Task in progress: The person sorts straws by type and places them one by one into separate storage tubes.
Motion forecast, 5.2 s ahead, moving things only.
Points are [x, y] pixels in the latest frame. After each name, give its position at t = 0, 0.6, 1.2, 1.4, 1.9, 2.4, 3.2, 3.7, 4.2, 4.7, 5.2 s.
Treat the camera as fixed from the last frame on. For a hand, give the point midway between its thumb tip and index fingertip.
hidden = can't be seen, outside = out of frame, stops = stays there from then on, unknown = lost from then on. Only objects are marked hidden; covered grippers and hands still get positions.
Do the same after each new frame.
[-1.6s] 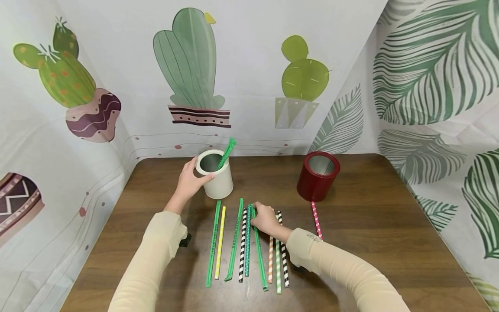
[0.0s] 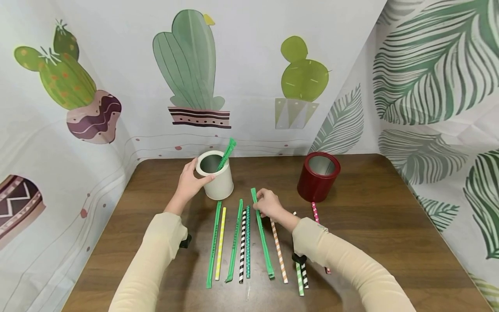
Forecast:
green wrapped straw: [262, 234] [260, 206] [256, 181] [254, 174] [250, 156] [247, 136] [234, 145] [228, 153] [224, 159] stops
right hand: [255, 202] [262, 178] [263, 157] [263, 152] [264, 135] [265, 119] [251, 130] [241, 140] [232, 150] [226, 157] [228, 163]

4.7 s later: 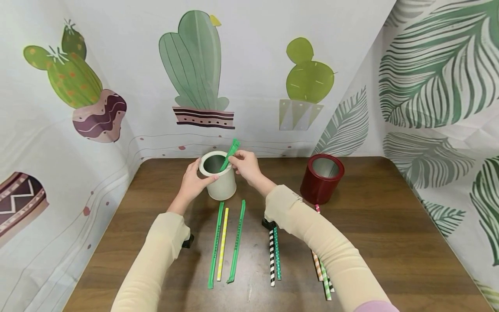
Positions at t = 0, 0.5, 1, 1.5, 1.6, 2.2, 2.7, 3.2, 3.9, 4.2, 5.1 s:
green wrapped straw: [238, 242] [238, 242] [238, 242] [238, 242] [238, 242] [238, 242] [237, 242] [239, 241] [242, 242] [243, 242] [243, 224]
right hand: [230, 157] [232, 164] [241, 177] [243, 193] [243, 196] [242, 210] [241, 213] [240, 214] [241, 215] [242, 214] [245, 196]

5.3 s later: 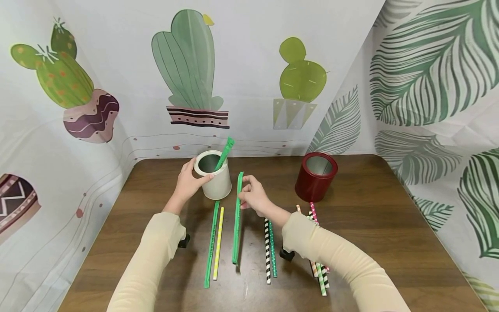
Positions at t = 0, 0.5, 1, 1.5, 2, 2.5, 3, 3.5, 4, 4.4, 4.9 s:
green wrapped straw: [238, 218] [237, 194] [242, 165] [249, 139] [246, 139] [237, 145] [230, 153] [226, 157] [222, 162] stops
right hand: [240, 188] [244, 167] [256, 140] [268, 120] [262, 126] [254, 134] [247, 142] [239, 148] [232, 155] [228, 161] [220, 186]

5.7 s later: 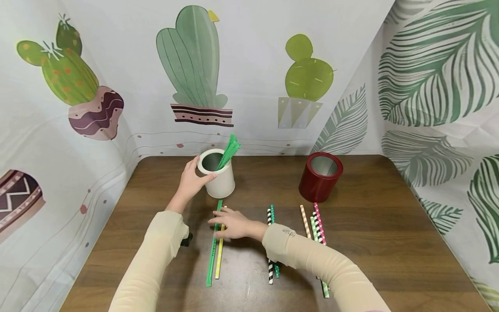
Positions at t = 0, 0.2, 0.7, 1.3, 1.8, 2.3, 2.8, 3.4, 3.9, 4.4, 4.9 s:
green wrapped straw: [214, 244] [214, 244] [224, 243] [234, 242] [223, 241] [224, 241] [224, 241] [235, 244] [243, 241] [245, 240] [247, 236]
yellow straw: [221, 243] [221, 243] [228, 242] [239, 239] [230, 242] [262, 241] stops
right hand: [212, 230] [214, 235] [223, 236] [232, 223] [232, 222] [236, 218] [230, 219] [232, 222] [235, 221] [235, 222] [239, 214]

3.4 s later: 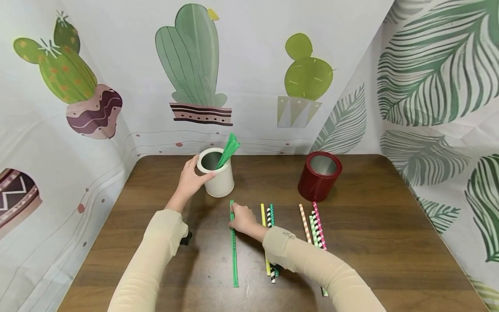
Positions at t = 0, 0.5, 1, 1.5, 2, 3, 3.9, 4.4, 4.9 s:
green wrapped straw: [234, 244] [242, 240] [244, 239] [247, 236] [244, 208] [239, 149] [237, 142] [229, 151] [224, 157]
right hand: [231, 221] [234, 220] [235, 221] [238, 213] [241, 186] [247, 131] [251, 131] [241, 142] [232, 150]

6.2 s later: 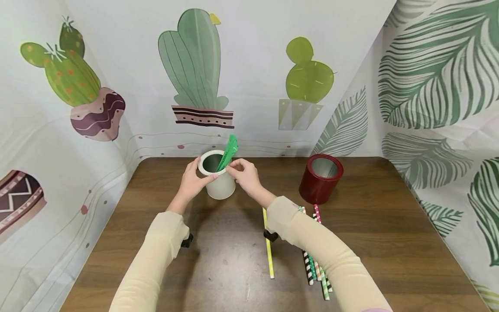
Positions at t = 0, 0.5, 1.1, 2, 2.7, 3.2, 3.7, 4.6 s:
right hand: [229, 167] [244, 172] [259, 175] [323, 163] [331, 166] stops

